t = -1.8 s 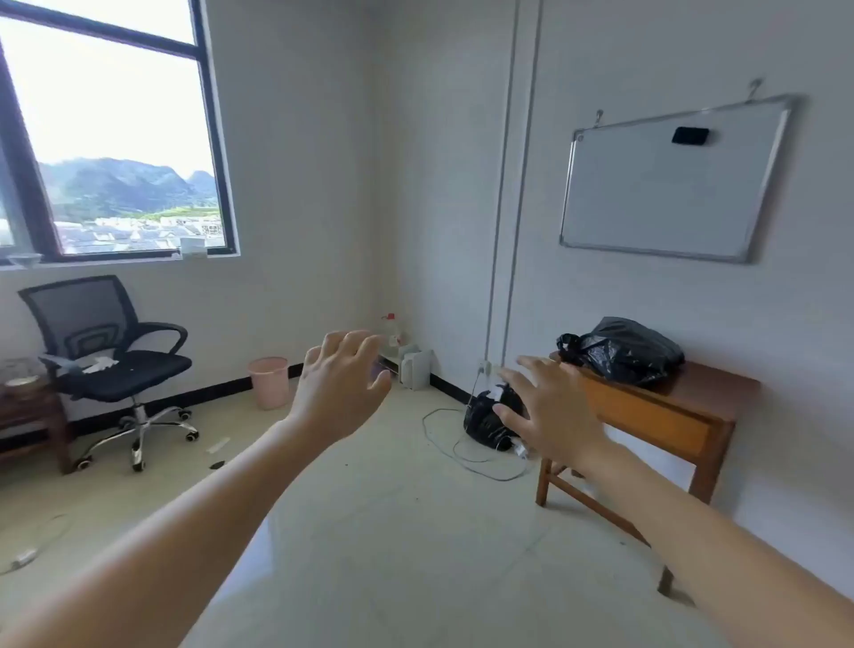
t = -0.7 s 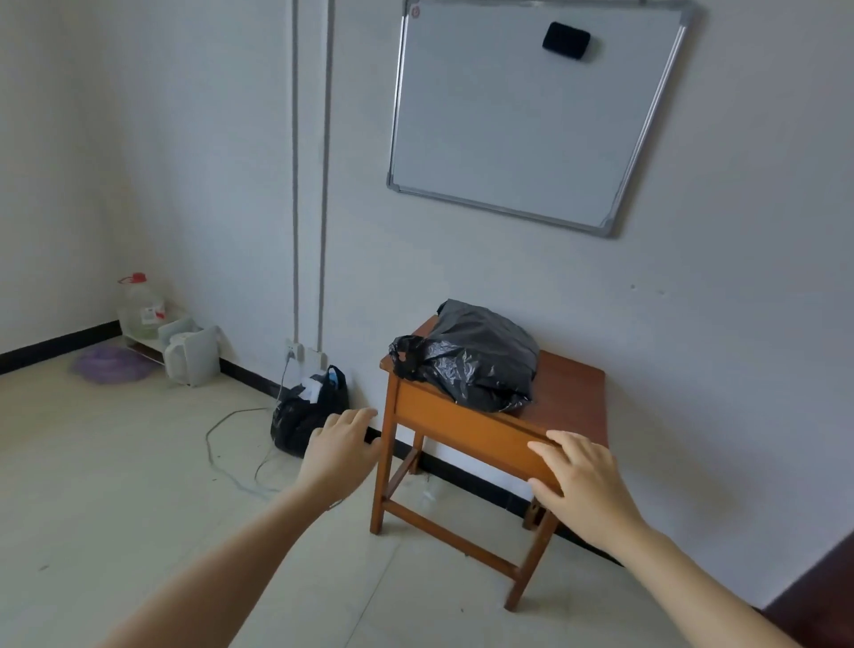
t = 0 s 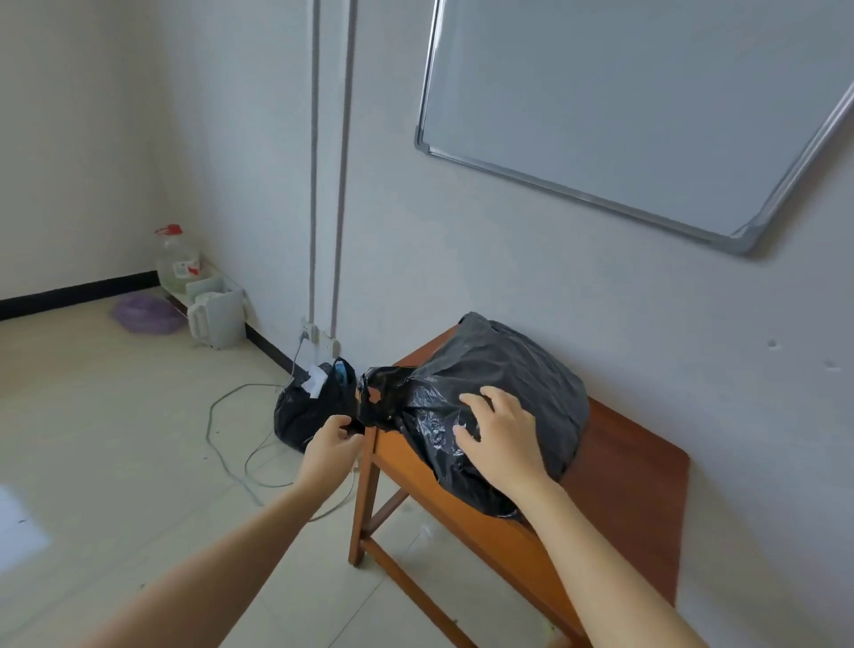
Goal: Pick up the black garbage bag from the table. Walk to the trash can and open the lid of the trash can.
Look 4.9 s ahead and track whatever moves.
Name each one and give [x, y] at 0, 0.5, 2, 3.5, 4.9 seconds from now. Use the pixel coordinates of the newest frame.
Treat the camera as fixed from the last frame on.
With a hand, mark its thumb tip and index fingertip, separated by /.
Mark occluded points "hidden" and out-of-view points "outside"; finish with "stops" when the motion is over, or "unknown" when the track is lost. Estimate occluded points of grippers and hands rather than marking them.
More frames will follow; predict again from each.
black garbage bag: [483, 401] [494, 401] [518, 461] outside outside
left hand: [362, 434]/[351, 414] [374, 384]/[357, 371] [410, 398]/[418, 395] outside outside
right hand: [457, 418]/[461, 385] [398, 379]/[390, 349] [453, 383]/[442, 375] outside outside

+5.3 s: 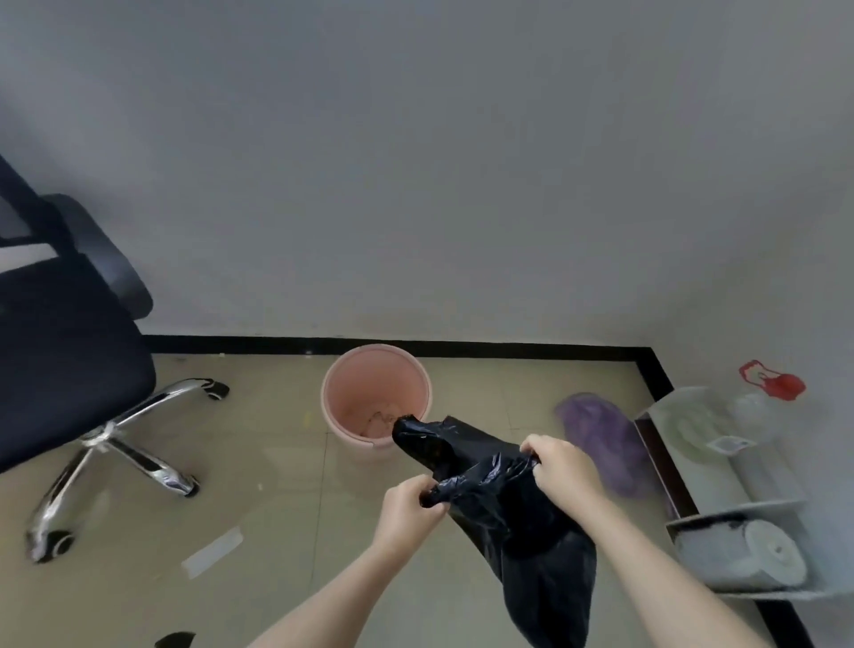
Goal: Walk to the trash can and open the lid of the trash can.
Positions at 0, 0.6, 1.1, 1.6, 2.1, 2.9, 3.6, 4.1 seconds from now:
black garbage bag: [523, 524] [466, 477] [451, 489] [435, 497] stops
pink trash can: [376, 398] [376, 398] [376, 398] [376, 398] [380, 409] [383, 427] stops
pink ring lid: [376, 393] [376, 393] [376, 393] [377, 398] [377, 410] [368, 388] [385, 362] [392, 332]
left hand: [442, 503]/[440, 503] [406, 480]/[404, 481] [375, 476]/[362, 461] [365, 446]/[366, 441] [355, 459]/[356, 464] [343, 464]/[323, 446] [362, 480]/[354, 454] [365, 483]/[354, 453]
right hand: [546, 458]/[524, 446] [451, 479]/[447, 470] [417, 497]/[413, 489] [395, 450]/[385, 429] [387, 455]/[384, 444] [389, 399]/[379, 386] [423, 366]/[422, 358] [422, 388]/[419, 366]

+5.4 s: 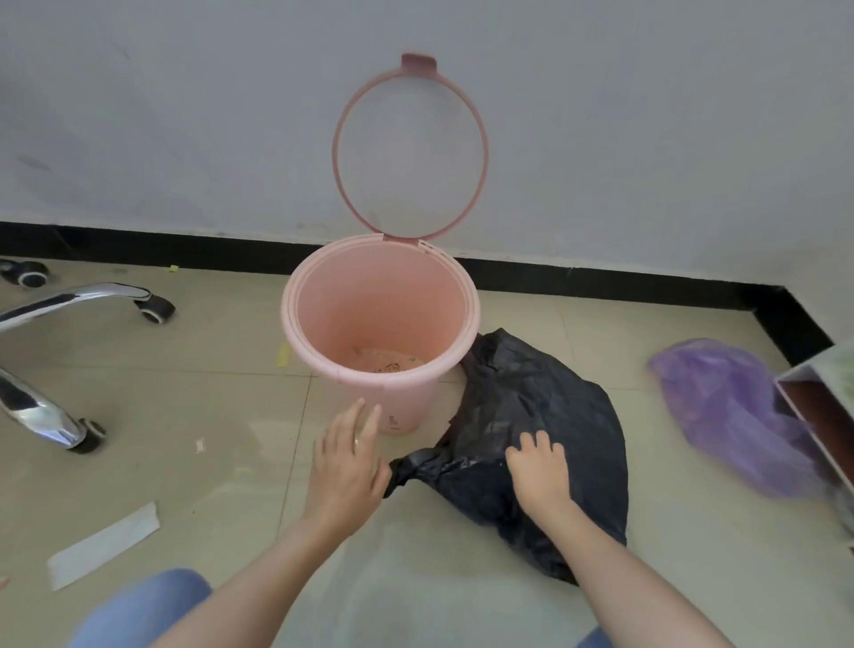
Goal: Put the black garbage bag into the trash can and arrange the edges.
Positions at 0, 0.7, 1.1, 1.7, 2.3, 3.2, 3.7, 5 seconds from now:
black garbage bag: [531, 434] [828, 413] outside [759, 337] [662, 265] [328, 246] [364, 269] [381, 325]
left hand: [380, 458]/[374, 414] [591, 407]/[562, 311] [671, 439]/[630, 293] [595, 348]/[536, 236] [510, 265]/[445, 166] [367, 313]/[378, 270] [375, 346]/[388, 311] [373, 328]/[366, 313]
right hand: [533, 471]/[519, 453] outside outside [830, 235]/[812, 272] [696, 147]/[667, 180] [491, 330]/[481, 302] [498, 285]/[472, 258] [394, 283]/[392, 278]

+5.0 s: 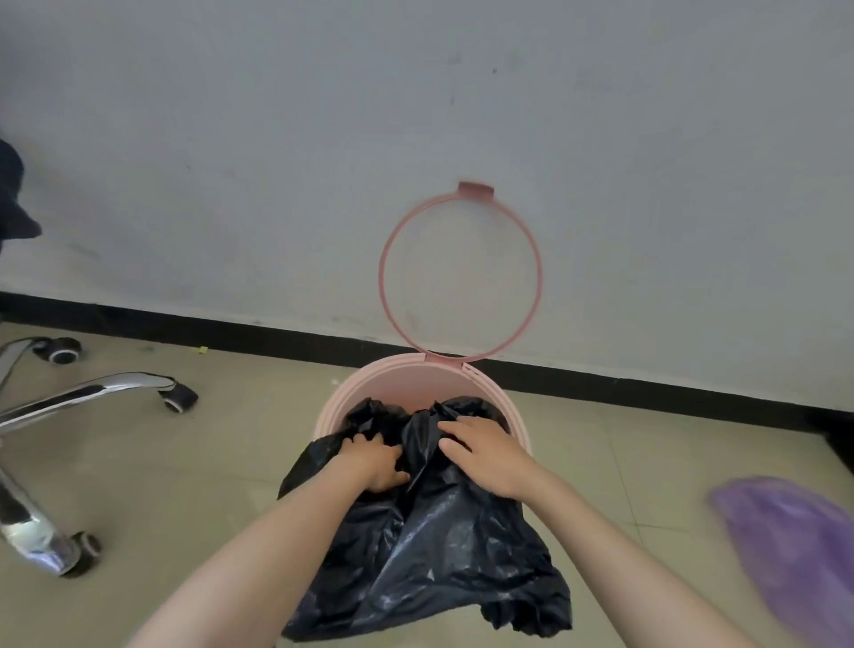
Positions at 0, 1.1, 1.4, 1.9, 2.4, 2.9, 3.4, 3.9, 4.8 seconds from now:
black garbage bag: [427, 521] [402, 497] [417, 496] [414, 503] [422, 493] [425, 485] [434, 487] [422, 512] [423, 495]
left hand: [407, 471]/[399, 444] [378, 437]/[371, 431] [417, 520]/[404, 433] [345, 494]/[360, 474] [368, 513]/[364, 471] [306, 529]/[361, 520] [303, 555]/[341, 551] [393, 571]/[404, 544] [463, 582]/[460, 532]
right hand: [438, 436]/[433, 419] [447, 495]/[458, 481] [452, 490]/[460, 451] [534, 482]/[523, 477] [460, 549]/[465, 524] [544, 535]/[525, 518] [493, 540]/[482, 495] [494, 573]/[482, 551] [491, 481]/[496, 435]

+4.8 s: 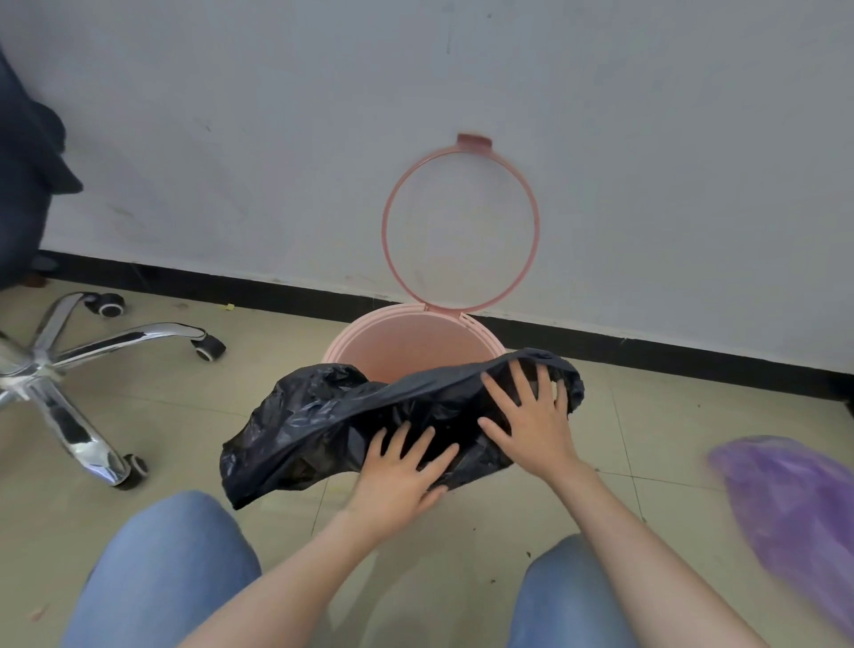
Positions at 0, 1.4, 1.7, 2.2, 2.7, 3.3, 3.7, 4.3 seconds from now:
black garbage bag: [414, 421] [409, 416] [402, 424] [399, 429] [395, 411] [406, 408] [413, 419] [419, 428]
pink trash can: [414, 350] [414, 350] [414, 350] [414, 350] [414, 350] [357, 321] [367, 322] hidden
left hand: [445, 494]/[447, 455] [346, 387]/[313, 351] [317, 395]/[302, 385] [324, 381]/[324, 366] [302, 356]/[305, 361] [301, 380]/[310, 377] [344, 367]/[338, 341] [341, 351]/[334, 359]
right hand: [474, 409]/[484, 374] [461, 399]/[463, 343] [452, 386]/[456, 345] [364, 385]/[348, 356] [326, 398]/[341, 391] [356, 502]/[367, 471] [424, 353]/[429, 325] [424, 335]/[432, 322]

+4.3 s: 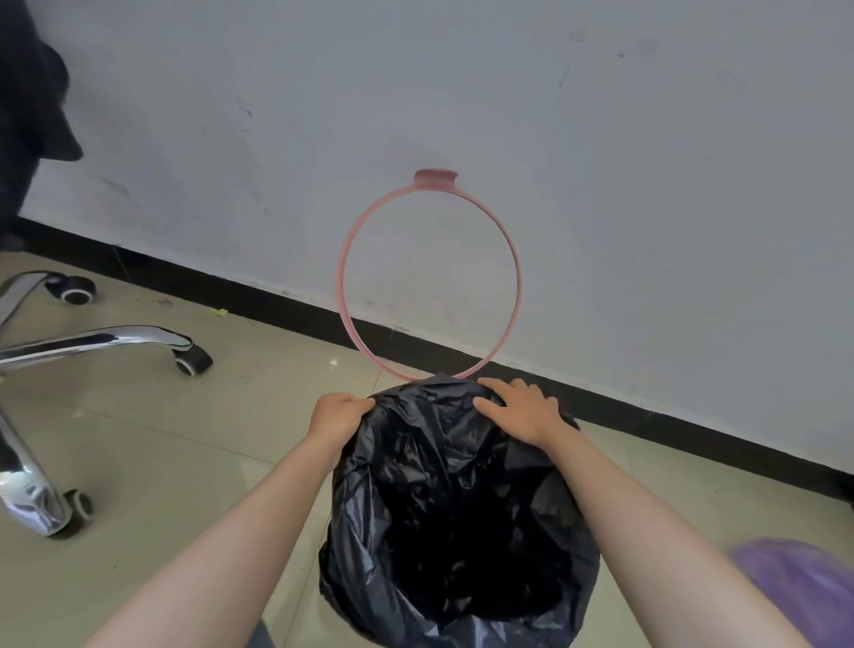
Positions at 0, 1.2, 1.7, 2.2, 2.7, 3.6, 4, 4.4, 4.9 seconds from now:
black garbage bag: [460, 514] [472, 503] [479, 499] [477, 496] [471, 494] [480, 508] [467, 505] stops
left hand: [373, 403]/[366, 414] [383, 468]/[386, 409] [424, 493]/[412, 431] [417, 495]/[438, 431] [427, 485]/[443, 445] [461, 608]/[406, 565] [425, 573]/[378, 574] [424, 580]/[378, 578] [437, 576]/[376, 577]
right hand: [475, 397]/[480, 379] [573, 510]/[592, 471] [490, 498]/[458, 459] [487, 485]/[470, 440] [527, 542]/[515, 499] [465, 572]/[471, 544] [509, 505]/[486, 467] [416, 492]/[395, 463] [481, 573]/[490, 558]

